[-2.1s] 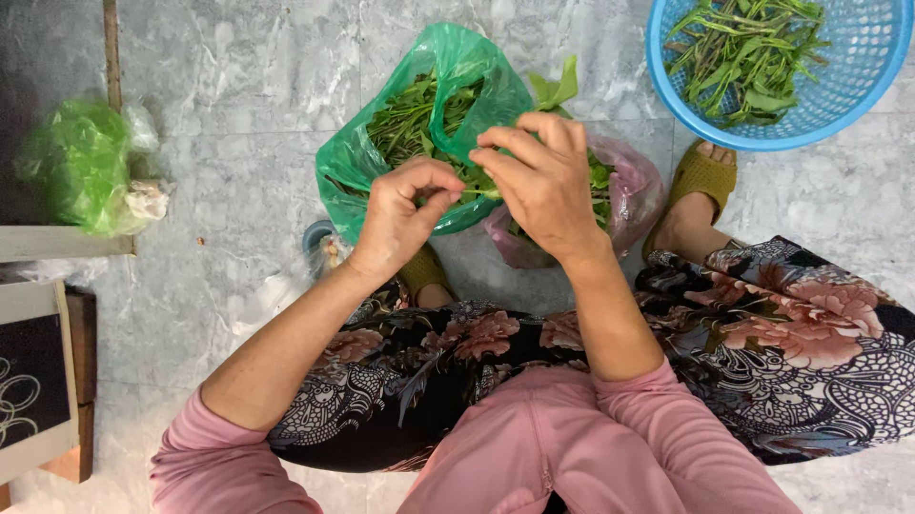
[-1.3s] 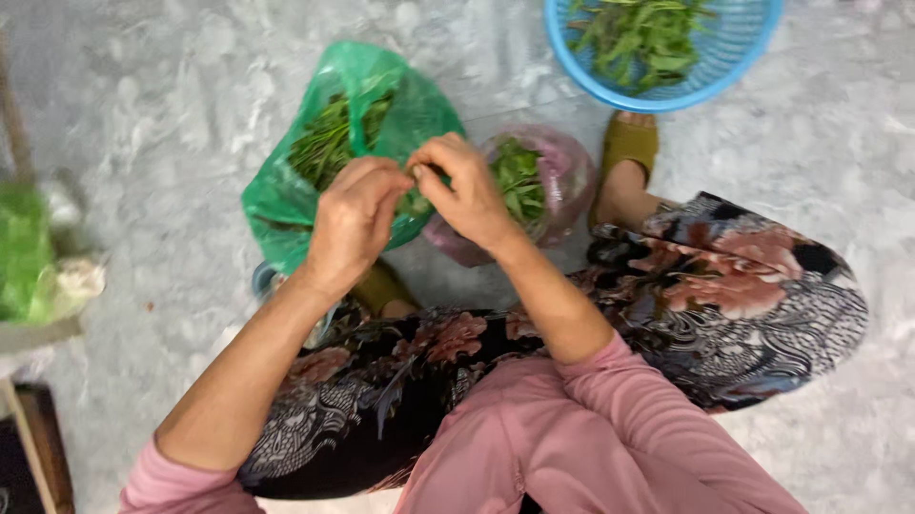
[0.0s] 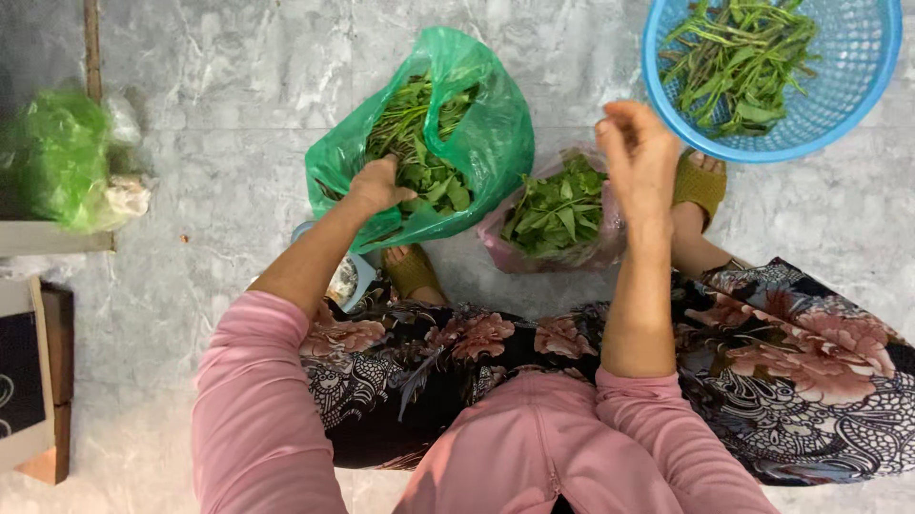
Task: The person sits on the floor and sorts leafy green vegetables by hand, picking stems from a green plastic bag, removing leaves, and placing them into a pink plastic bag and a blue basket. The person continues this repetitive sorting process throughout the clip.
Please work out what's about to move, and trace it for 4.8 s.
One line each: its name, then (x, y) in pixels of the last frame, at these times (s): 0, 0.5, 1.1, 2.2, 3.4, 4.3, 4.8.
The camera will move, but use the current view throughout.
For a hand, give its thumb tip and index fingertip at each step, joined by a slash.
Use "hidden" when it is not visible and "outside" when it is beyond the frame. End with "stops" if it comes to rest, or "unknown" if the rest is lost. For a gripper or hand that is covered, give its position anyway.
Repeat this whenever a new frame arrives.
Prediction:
thin brownish leafy stem: hidden (408, 138) (430, 147) (455, 143) (448, 139) (484, 161) (496, 149)
left hand: (409, 195)/(392, 173) (393, 148)/(390, 144) (420, 152)/(427, 145) (461, 168)/(457, 160) (453, 158)/(462, 153) (477, 177)/(484, 183) (480, 178)/(481, 174)
right hand: (605, 126)/(608, 113) (533, 145)/(535, 125) (483, 167)/(477, 156) (474, 176)/(478, 172) (515, 138)/(502, 128) (507, 150)/(507, 148) (537, 178)/(537, 168)

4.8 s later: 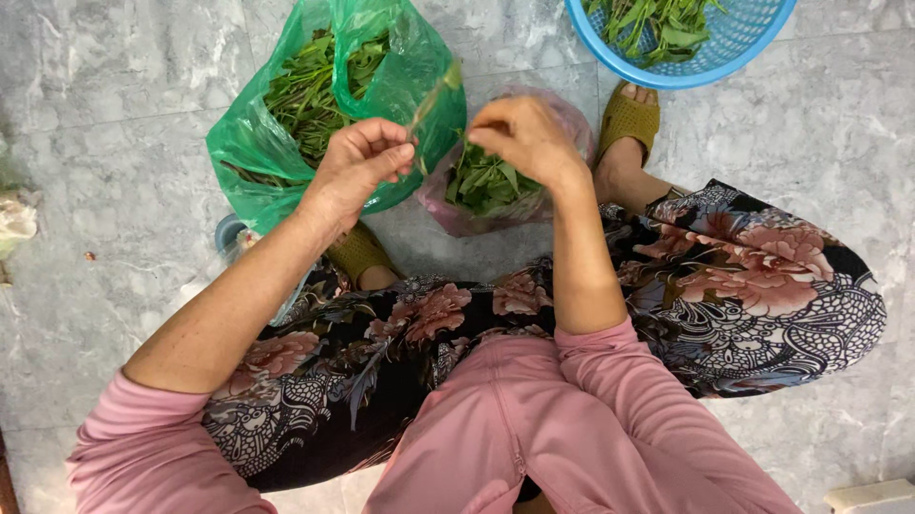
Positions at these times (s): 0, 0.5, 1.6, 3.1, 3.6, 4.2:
small bunch of leafy stems: hidden hidden (306, 133) (406, 119) (401, 111) (388, 99)
left hand: (411, 148)/(411, 144) (349, 125)/(353, 138) (304, 147)/(303, 133) (389, 178)/(384, 136) (366, 157)/(378, 151) (378, 154)/(384, 144)
right hand: (472, 140)/(472, 130) (497, 90)/(493, 80) (443, 121)/(435, 104) (409, 111)/(406, 81) (420, 100)/(436, 38) (394, 131)/(387, 117)

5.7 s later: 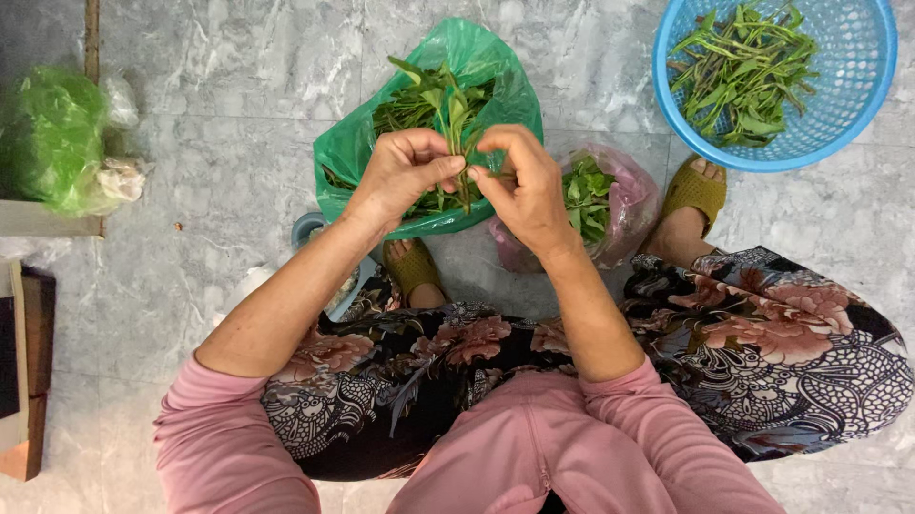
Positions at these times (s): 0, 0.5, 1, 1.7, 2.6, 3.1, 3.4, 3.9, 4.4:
small bunch of leafy stems: (452, 123) (468, 116) (490, 102) (483, 92) (472, 151) (497, 106) (512, 123) (501, 130) (510, 135)
slender green shoot: hidden hidden hidden (564, 167) (574, 87) hidden hidden hidden hidden
left hand: (457, 162)/(456, 159) (473, 156)/(468, 158) (509, 143)/(507, 144) (509, 131)/(505, 136) (544, 157)/(544, 152) (531, 142)/(538, 137) (525, 164)/(534, 152) (511, 175)/(506, 166) (520, 179)/(507, 171)
right hand: (466, 173)/(482, 148) (472, 174)/(487, 162) (524, 159)/(522, 155) (538, 208)/(552, 198) (558, 148)/(545, 152) (565, 145)/(553, 148) (545, 160)/(544, 138) (525, 181)/(528, 173) (534, 155)/(530, 153)

